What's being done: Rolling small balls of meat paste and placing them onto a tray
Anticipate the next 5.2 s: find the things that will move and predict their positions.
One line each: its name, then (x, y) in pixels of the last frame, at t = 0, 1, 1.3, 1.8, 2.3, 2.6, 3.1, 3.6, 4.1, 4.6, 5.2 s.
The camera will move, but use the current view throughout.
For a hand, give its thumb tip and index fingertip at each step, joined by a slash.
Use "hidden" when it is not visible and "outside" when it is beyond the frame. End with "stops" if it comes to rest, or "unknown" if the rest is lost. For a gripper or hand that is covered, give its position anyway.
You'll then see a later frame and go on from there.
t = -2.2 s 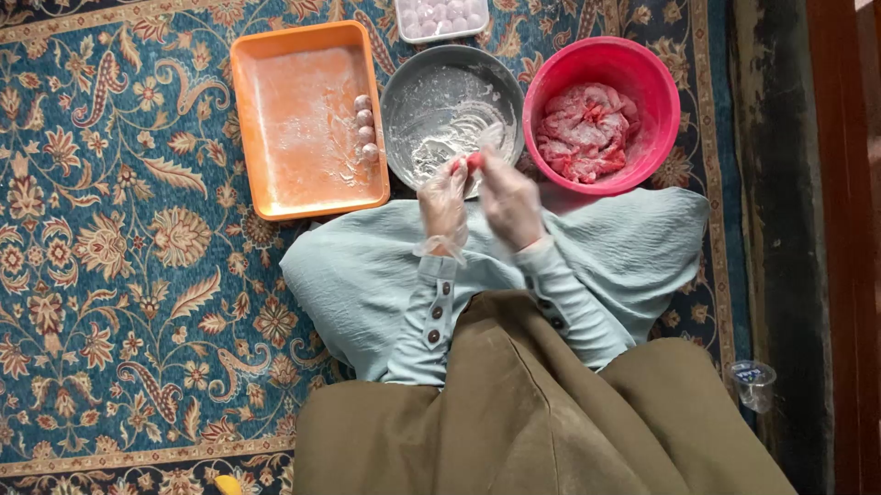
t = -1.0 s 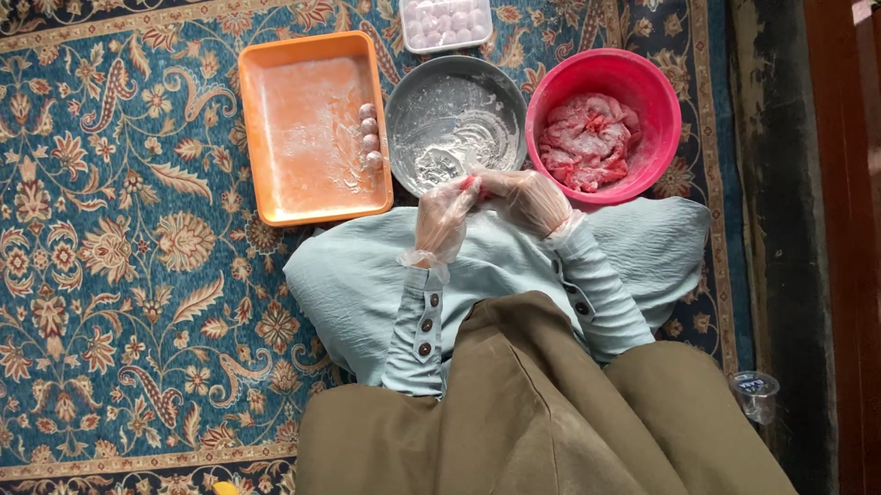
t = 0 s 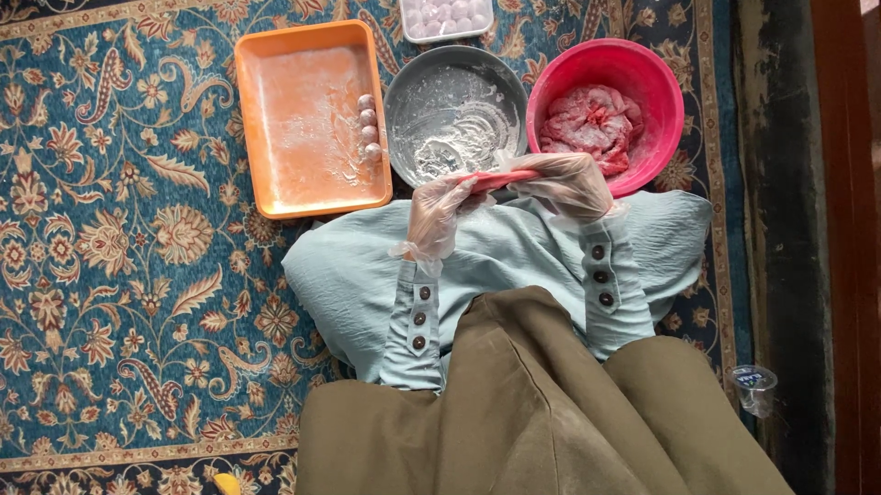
small piece of red paste: (501, 179) (478, 168) (480, 181) (497, 183) (487, 173) (476, 176) (491, 179) (493, 175) (479, 159) (483, 180) (484, 171)
left hand: (472, 181)/(475, 178) (458, 154)/(483, 178) (469, 164)/(492, 173) (491, 184)/(494, 169) (496, 182)/(490, 160) (491, 182)/(492, 172) (486, 175)/(485, 178) (470, 172)/(471, 178) (476, 153)/(484, 149) (490, 197)/(475, 163) (461, 175)/(489, 163)
right hand: (515, 187)/(510, 172) (486, 183)/(487, 149) (472, 196)/(466, 165) (483, 191)/(482, 183) (480, 183)/(490, 140) (482, 186)/(471, 160) (496, 186)/(495, 171) (516, 176)/(519, 160) (493, 171)/(491, 149) (464, 195)/(469, 167) (492, 172)/(497, 157)

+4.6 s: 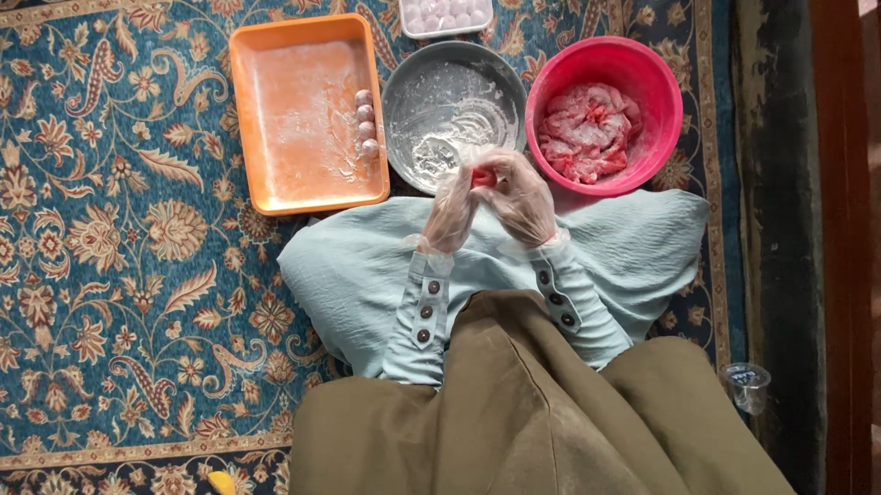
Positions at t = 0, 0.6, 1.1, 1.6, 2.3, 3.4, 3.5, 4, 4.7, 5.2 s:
small piece of red paste: (483, 177) (483, 169) (481, 168) (488, 176) (494, 173) (479, 180) (475, 180) (485, 176) (493, 168) (468, 160)
left hand: (490, 194)/(475, 160) (461, 172)/(488, 160) (502, 180)/(485, 149) (480, 175)/(480, 181) (467, 175)/(464, 177) (483, 179)/(486, 173) (477, 176)/(480, 174) (474, 169)/(475, 169) (463, 171)/(462, 170) (472, 162)/(481, 153)
right hand: (464, 193)/(469, 164) (491, 170)/(497, 154) (483, 181)/(484, 152) (495, 174)/(503, 156) (519, 168)/(532, 150) (474, 199)/(463, 170) (476, 201)/(469, 169) (502, 181)/(502, 159) (514, 167)/(522, 152) (473, 184)/(476, 144)

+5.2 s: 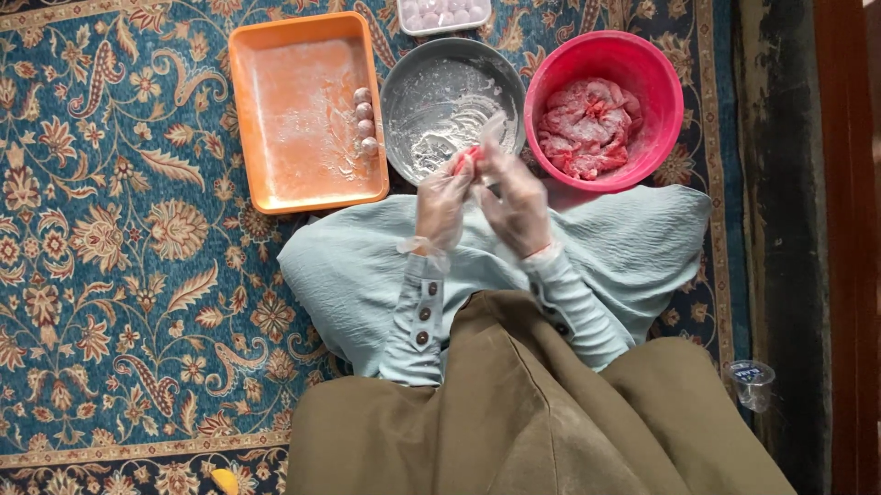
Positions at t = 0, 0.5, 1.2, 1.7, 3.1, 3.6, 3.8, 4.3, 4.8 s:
small piece of red paste: (467, 159) (476, 178) (489, 172) (478, 160) (499, 189) (493, 183) (489, 185) (479, 185) (488, 188)
left hand: (470, 161)/(480, 152) (468, 168)/(475, 174) (465, 164)/(469, 171) (461, 153)/(476, 151) (487, 182)/(483, 156) (470, 173)/(481, 163) (492, 182)/(489, 171) (490, 179)/(485, 177) (486, 183)/(479, 181)
right hand: (472, 183)/(474, 144) (479, 187)/(470, 166) (515, 174)/(510, 160) (487, 172)/(485, 145) (478, 203)/(484, 181) (476, 204)/(481, 174) (476, 200)/(475, 152) (477, 198)/(468, 165) (490, 197)/(489, 178)

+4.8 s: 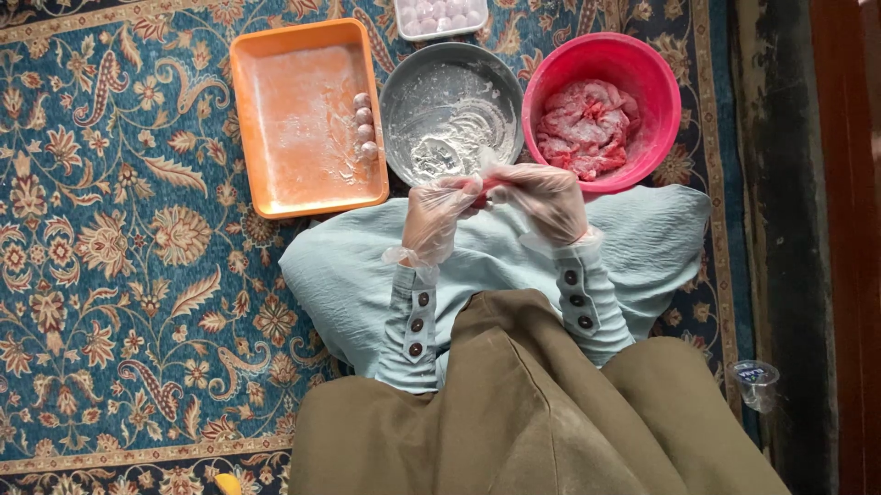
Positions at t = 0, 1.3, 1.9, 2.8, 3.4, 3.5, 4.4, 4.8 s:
small piece of red paste: (486, 188) hidden (479, 196) (487, 181) (470, 167) (475, 166) (517, 157) (519, 167)
left hand: (483, 184)/(476, 181) (469, 166)/(482, 162) (483, 189)/(487, 185) (467, 185)/(466, 178) (473, 161)/(476, 154) (475, 155)/(480, 147) (440, 178)/(441, 180) (457, 180)/(441, 167)
right hand: (487, 198)/(487, 179) (482, 179)/(478, 152) (472, 210)/(461, 181) (510, 185)/(509, 166) (490, 182)/(484, 147) (468, 196)/(466, 158) (512, 162)/(512, 154) (518, 173)/(515, 166)

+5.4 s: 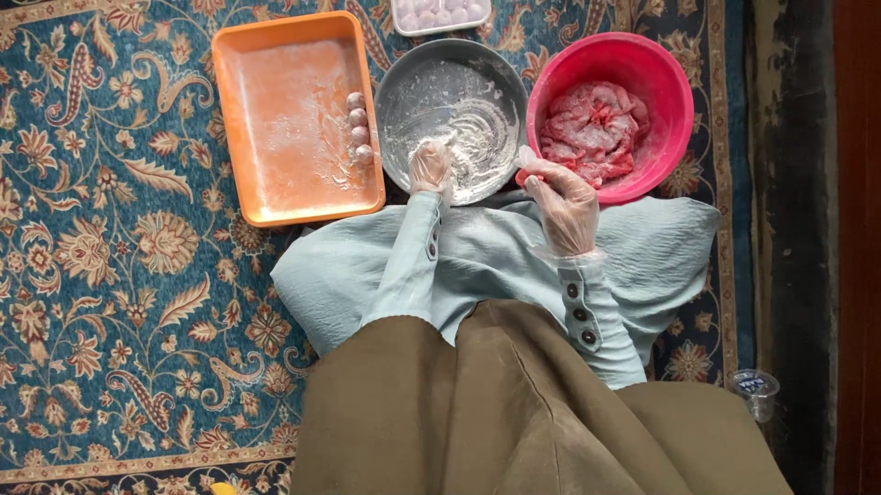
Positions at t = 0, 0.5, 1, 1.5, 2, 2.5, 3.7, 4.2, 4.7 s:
small piece of red paste: (527, 176) (521, 175) (511, 160) (497, 170) (490, 181) (501, 187) (490, 166) (503, 193) (493, 205)
left hand: (447, 148)/(442, 160) (469, 157)/(471, 149) (439, 136)/(482, 139) (501, 167)/(493, 157) (501, 178)/(491, 170) (484, 183)/(479, 178) (491, 183)/(481, 164) (492, 195)/(509, 184) (501, 212)/(502, 193)
right hand: (522, 184)/(518, 177) (514, 181)/(513, 172) (506, 166)/(516, 147) (489, 185)/(496, 157) (500, 201)/(496, 188) (515, 187)/(517, 176) (500, 183)/(484, 180) (483, 214)/(503, 146) (495, 223)/(488, 194)

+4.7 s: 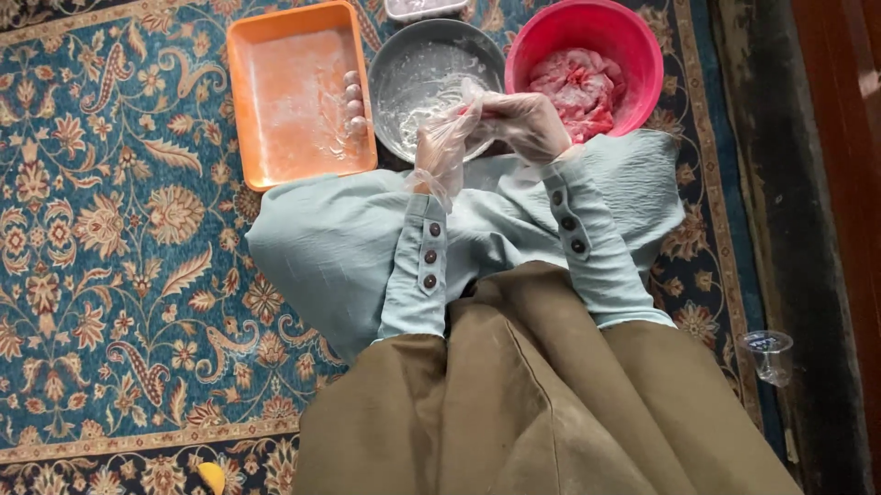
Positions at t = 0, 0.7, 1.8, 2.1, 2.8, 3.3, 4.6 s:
small piece of red paste: (474, 111) (436, 98) (462, 100) (466, 103) (450, 97) (445, 96) (468, 95)
left hand: (478, 111)/(481, 104) (419, 91)/(429, 90) (435, 101)/(434, 105) (441, 103)/(441, 105) (466, 123)/(463, 112) (452, 92)/(457, 97) (443, 85)/(444, 96)
right hand: (476, 130)/(468, 101) (497, 82)/(491, 61) (493, 92)/(495, 80) (494, 90)/(498, 80) (441, 108)/(448, 84) (446, 105)/(445, 88) (489, 96)/(494, 84)

